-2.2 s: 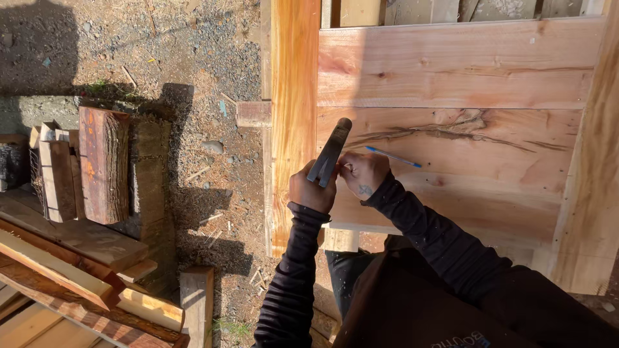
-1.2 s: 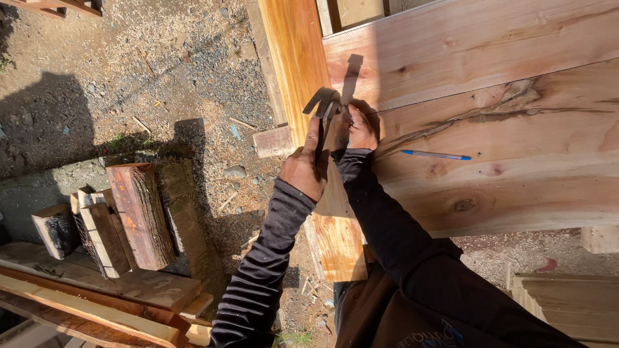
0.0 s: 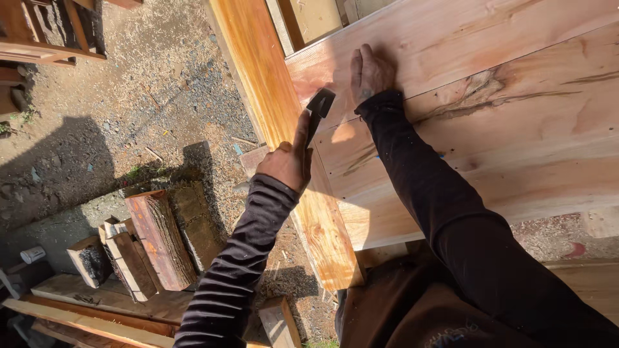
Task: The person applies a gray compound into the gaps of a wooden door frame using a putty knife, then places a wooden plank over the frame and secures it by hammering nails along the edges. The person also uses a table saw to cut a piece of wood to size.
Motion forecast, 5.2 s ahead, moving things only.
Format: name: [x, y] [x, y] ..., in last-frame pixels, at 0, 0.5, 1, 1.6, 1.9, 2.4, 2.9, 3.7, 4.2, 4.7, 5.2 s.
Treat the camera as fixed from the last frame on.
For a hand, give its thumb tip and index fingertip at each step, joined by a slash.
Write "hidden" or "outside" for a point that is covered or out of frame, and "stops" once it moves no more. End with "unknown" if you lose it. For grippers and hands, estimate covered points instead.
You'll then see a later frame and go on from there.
claw hammer: [315, 116] [316, 89] [286, 133] [301, 143] [308, 167] [278, 162] [253, 113] [278, 56] [276, 48] [278, 48] [264, 61]
small metal nails: hidden hidden hidden hidden hidden [328, 164] [303, 96] hidden hidden hidden hidden
left hand: [309, 144]/[301, 105] [309, 141]/[292, 117] [293, 159]/[279, 153] [309, 172]/[300, 169] [329, 184]/[325, 180] [306, 168]/[305, 175] [283, 123]/[283, 131] [283, 91]/[263, 52] [285, 81]/[262, 46] [281, 81]/[266, 72] [273, 84]/[257, 81]
right hand: [355, 43]/[359, 47] [350, 47]/[349, 51] [348, 45]/[351, 50] [350, 61]/[353, 74] [322, 165]/[326, 182] [319, 168]/[324, 176] [306, 94]/[304, 94] [294, 53]/[298, 59] [300, 55]/[300, 56] [308, 47]/[311, 40] [307, 29]/[309, 28]

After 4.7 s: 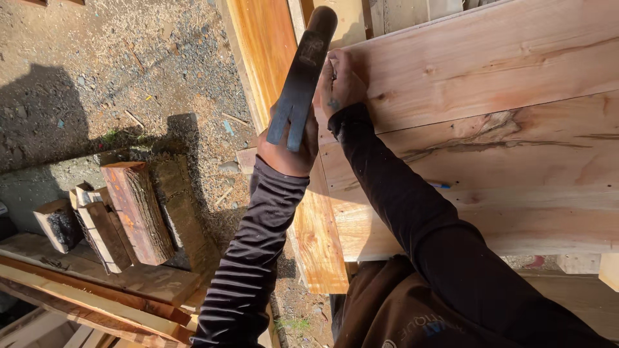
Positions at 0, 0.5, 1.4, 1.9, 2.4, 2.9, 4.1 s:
claw hammer: [302, 85] [283, 90] [282, 103] [292, 206] [380, 229] [435, 252] outside
left hand: [302, 118]/[287, 106] [290, 114]/[274, 109] [294, 132]/[283, 134] [318, 217]/[312, 210] [407, 252]/[406, 251] [468, 274]/[469, 272] outside
right hand: [326, 73]/[329, 66] [329, 60]/[330, 56] [336, 71]/[332, 71] [342, 157]/[338, 175] [401, 237]/[391, 247] [475, 258]/[472, 262] outside

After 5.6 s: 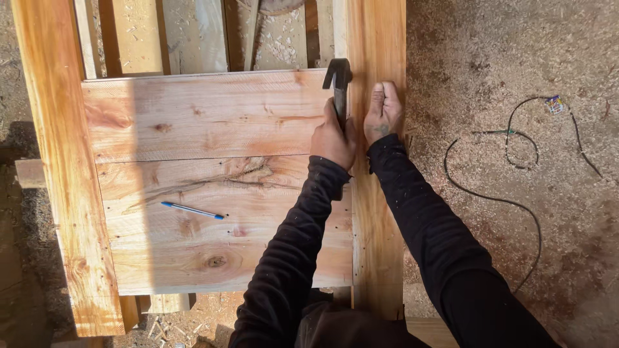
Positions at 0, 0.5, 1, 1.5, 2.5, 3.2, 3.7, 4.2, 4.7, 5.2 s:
claw hammer: [339, 92] [312, 97] [343, 84] [320, 107] [231, 230] [301, 136] [318, 134] [290, 115] [334, 132] [342, 114]
left hand: [350, 121]/[327, 104] [349, 114]/[327, 101] [355, 117]/[336, 94] [324, 137]/[312, 131] [240, 249]/[237, 245] [314, 169]/[296, 151] [329, 151]/[316, 144] [317, 145]/[301, 134] [346, 158]/[330, 147] [341, 145]/[328, 139]
right hand: [382, 88]/[376, 96] [382, 88]/[375, 88] [386, 85]/[381, 81] [394, 73]/[389, 75] [366, 105]/[364, 106] [347, 106]/[349, 102] [348, 106]/[343, 100] [379, 106]/[372, 97] [382, 96]/[380, 94] [380, 92]/[373, 99]

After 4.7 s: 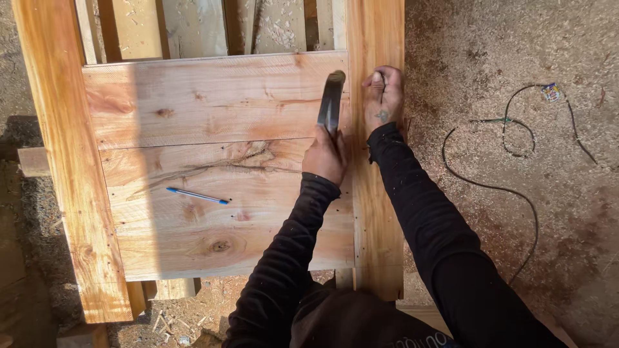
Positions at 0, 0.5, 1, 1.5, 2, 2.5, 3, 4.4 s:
claw hammer: [331, 106] [338, 89] [243, 242] [130, 313] [13, 243] outside [31, 113] [31, 126]
left hand: [343, 131]/[327, 122] [337, 121]/[324, 115] [254, 252]/[247, 236] [149, 329]/[149, 328] [38, 253]/[48, 251] [23, 152]/outside [44, 142]/[11, 104] [41, 142]/[26, 141]
right hand: [377, 70]/[375, 69] [375, 67]/[368, 74] [290, 214]/[283, 220] [186, 225]/[185, 229] [102, 109]/[103, 109] [98, 103]/[92, 100] [96, 99]/[99, 99] [151, 140]/[150, 137]

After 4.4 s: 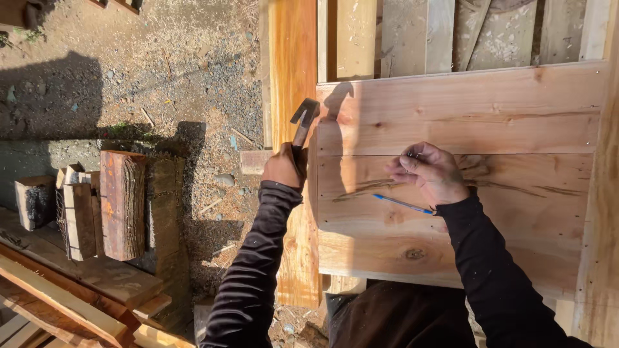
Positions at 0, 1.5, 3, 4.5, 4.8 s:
claw hammer: [302, 128] [446, 33] [451, 46] [456, 66] [443, 69]
small metal nails: [414, 156] [452, 61] hidden hidden hidden
left hand: [308, 142]/[294, 140] [441, 84]/[426, 34] [446, 79]/[434, 26] [450, 116]/[446, 80] [433, 120]/[436, 84]
right hand: [405, 147]/[403, 144] [454, 61]/[452, 58] [464, 13]/[461, 49] [458, 34]/[460, 56] [460, 27]/[460, 47]

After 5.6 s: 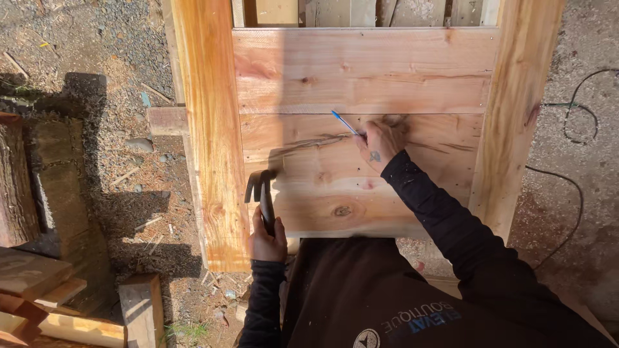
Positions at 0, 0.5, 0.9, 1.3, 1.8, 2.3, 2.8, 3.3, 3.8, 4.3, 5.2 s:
claw hammer: [265, 201] [265, 212] [264, 209] [265, 208] [273, 185] [347, 97] [350, 61] [351, 99] [365, 65] [357, 126] [306, 184]
blue ballpoint pen: [349, 127] [334, 167] [334, 167] [334, 167] [334, 167] [334, 167] [334, 167] [334, 167] [334, 167] [334, 167] [400, 175]
small metal nails: hidden [354, 179] [383, 139] [396, 125] [380, 94] hidden hidden hidden hidden hidden hidden
left hand: [277, 220]/[258, 206] [276, 228]/[260, 212] [277, 229]/[258, 214] [276, 228]/[258, 214] [290, 204]/[276, 187] [346, 142]/[328, 98] [356, 117]/[336, 73] [350, 141]/[339, 94] [362, 126]/[348, 85] [351, 156]/[342, 121] [295, 204]/[290, 184]
right hand: [355, 139]/[363, 137] [355, 168]/[350, 165] [381, 128]/[375, 128] [400, 112]/[394, 115] [372, 94]/[370, 90] [363, 99]/[363, 98] [369, 97]/[366, 96] [379, 83]/[376, 82] [385, 89]/[382, 86] [384, 94]/[379, 88] [384, 180]/[385, 187]

